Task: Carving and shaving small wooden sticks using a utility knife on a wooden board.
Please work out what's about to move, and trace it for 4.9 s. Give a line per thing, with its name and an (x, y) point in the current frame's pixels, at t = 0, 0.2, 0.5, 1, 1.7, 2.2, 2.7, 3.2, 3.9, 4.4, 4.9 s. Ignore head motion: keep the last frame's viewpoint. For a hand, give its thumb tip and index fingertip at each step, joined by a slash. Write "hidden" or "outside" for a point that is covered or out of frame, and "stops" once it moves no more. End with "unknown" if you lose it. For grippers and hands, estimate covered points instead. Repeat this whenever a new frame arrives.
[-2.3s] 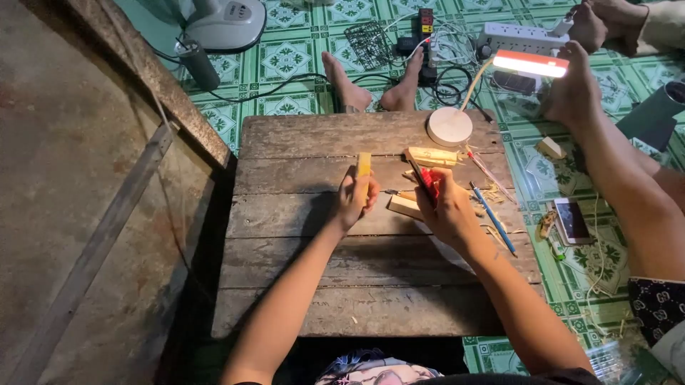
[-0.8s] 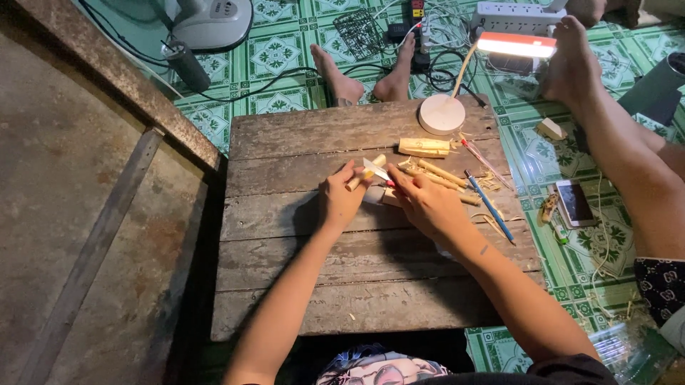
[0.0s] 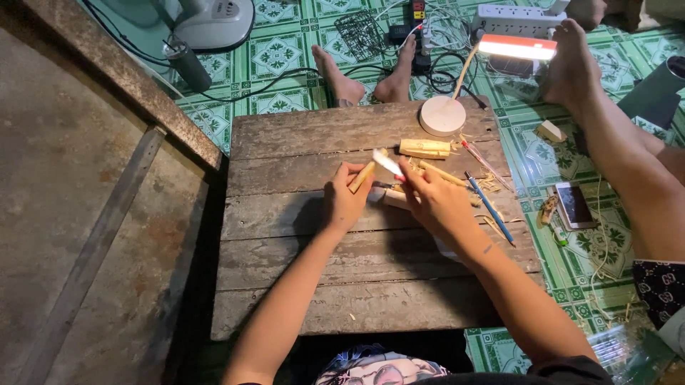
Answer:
red utility knife: (401, 175) (389, 191) (389, 190) (395, 183) (394, 186) (393, 186) (417, 169) (390, 189) (421, 168) (393, 187) (412, 173)
left hand: (374, 175)/(366, 168) (368, 178)/(366, 168) (365, 181)/(368, 185) (368, 179)/(369, 186) (370, 180)/(370, 181) (367, 181)/(370, 179) (371, 178)/(368, 172) (367, 182)/(366, 178) (372, 180)/(372, 179) (369, 181)/(368, 181) (375, 179)/(371, 176)
right hand: (405, 187)/(399, 159) (391, 200)/(388, 170) (391, 199)/(388, 169) (398, 192)/(393, 162) (395, 197)/(394, 167) (395, 198)/(392, 171) (416, 180)/(416, 154) (391, 200)/(390, 172) (419, 175)/(422, 150) (396, 197)/(393, 170) (412, 182)/(411, 156)

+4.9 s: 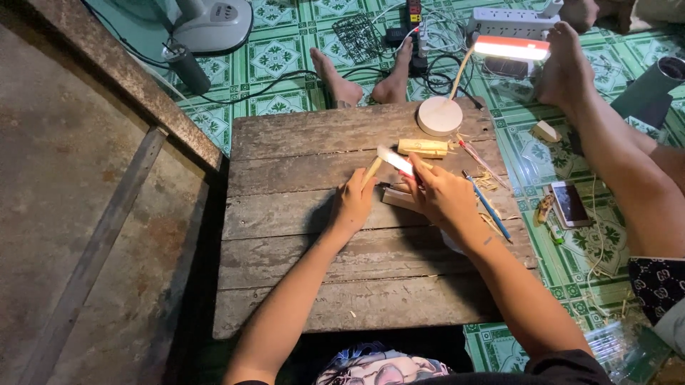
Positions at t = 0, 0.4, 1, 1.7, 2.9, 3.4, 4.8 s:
red utility knife: (411, 172) (402, 179) (421, 165) (400, 182) (427, 165) (415, 168) (424, 163)
left hand: (375, 178)/(370, 175) (370, 181)/(368, 181) (373, 179)/(370, 180) (370, 182)/(370, 185) (377, 179)/(377, 181) (374, 177)/(373, 180) (375, 181)/(372, 190)
right hand: (411, 180)/(410, 155) (399, 190)/(399, 164) (416, 174)/(419, 148) (398, 191)/(398, 166) (422, 173)/(425, 148) (412, 177)/(414, 152) (418, 170)/(425, 147)

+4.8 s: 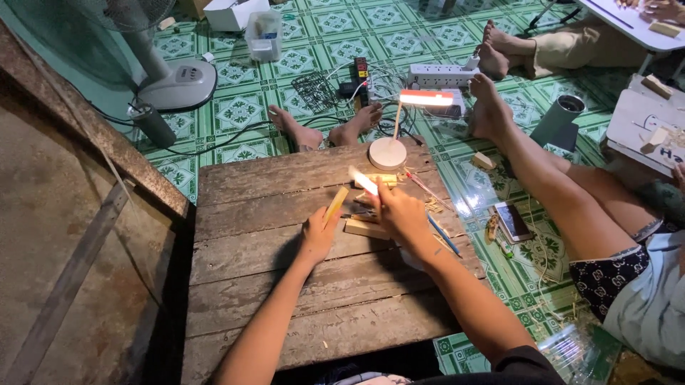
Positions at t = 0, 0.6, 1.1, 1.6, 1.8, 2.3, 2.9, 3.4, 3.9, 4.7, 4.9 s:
red utility knife: (377, 192) (356, 211) (382, 191) (376, 195) (364, 207) (379, 190) (379, 191) (375, 197) (366, 207) (388, 184) (361, 206)
left hand: (337, 214)/(336, 222) (333, 215)/(330, 225) (338, 212)/(334, 225) (340, 214)/(339, 223) (338, 214)/(338, 221) (346, 216)/(342, 224) (333, 208)/(340, 205) (337, 207)/(329, 201) (334, 208)/(337, 209) (336, 210)/(332, 221) (331, 208)/(328, 221)
right hand: (373, 199)/(376, 179) (355, 218)/(351, 200) (378, 198)/(378, 181) (373, 202)/(373, 182) (358, 214)/(356, 196) (375, 198)/(374, 178) (376, 199)/(374, 179) (371, 204)/(367, 182) (362, 216)/(360, 196) (382, 191)/(384, 173) (360, 213)/(357, 195)

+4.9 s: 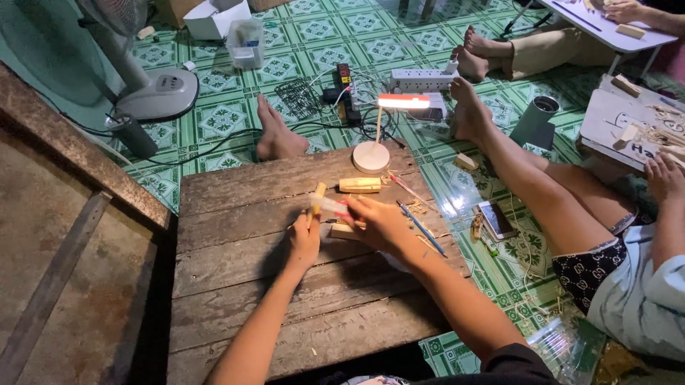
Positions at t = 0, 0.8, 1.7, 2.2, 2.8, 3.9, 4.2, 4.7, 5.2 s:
red utility knife: (346, 211) (346, 206) (336, 219) (350, 205) (339, 218) (341, 215) (371, 191) (342, 215) (343, 213)
left hand: (317, 215)/(314, 228) (317, 217)/(316, 227) (313, 221)/(316, 224) (319, 219)/(321, 227) (316, 221)/(317, 228) (314, 217)/(314, 220) (315, 221)/(314, 218) (317, 215)/(313, 215) (313, 210)/(308, 202)
right hand: (344, 219)/(341, 200) (344, 215)/(342, 197) (336, 228)/(332, 209) (349, 213)/(348, 199) (338, 226)/(334, 206) (339, 223)/(336, 205) (366, 198)/(370, 180) (340, 223)/(336, 205) (341, 221)/(339, 203)

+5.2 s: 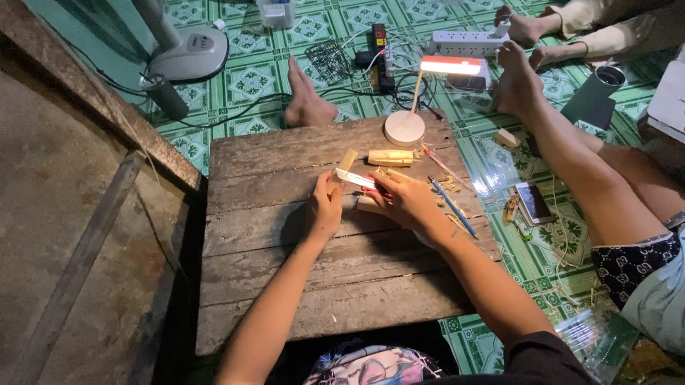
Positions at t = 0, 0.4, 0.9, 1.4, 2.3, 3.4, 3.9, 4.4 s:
small pale wooden stick: (341, 169) (345, 173) (345, 174) (342, 178) stops
red utility knife: (372, 186) (392, 169) (376, 181) (379, 181) (377, 185) (374, 184) (372, 187) (369, 188)
left hand: (341, 181)/(336, 173) (345, 184)/(337, 173) (343, 187)/(339, 169) (338, 188)/(337, 173) (343, 185)/(336, 174) (341, 193)/(336, 186) stops
right hand: (370, 194)/(368, 175) (384, 176)/(387, 159) (373, 191)/(373, 172) (373, 190)/(373, 171) (371, 196)/(371, 177) (379, 198)/(372, 172) (377, 199)/(369, 180) (374, 201)/(368, 181)

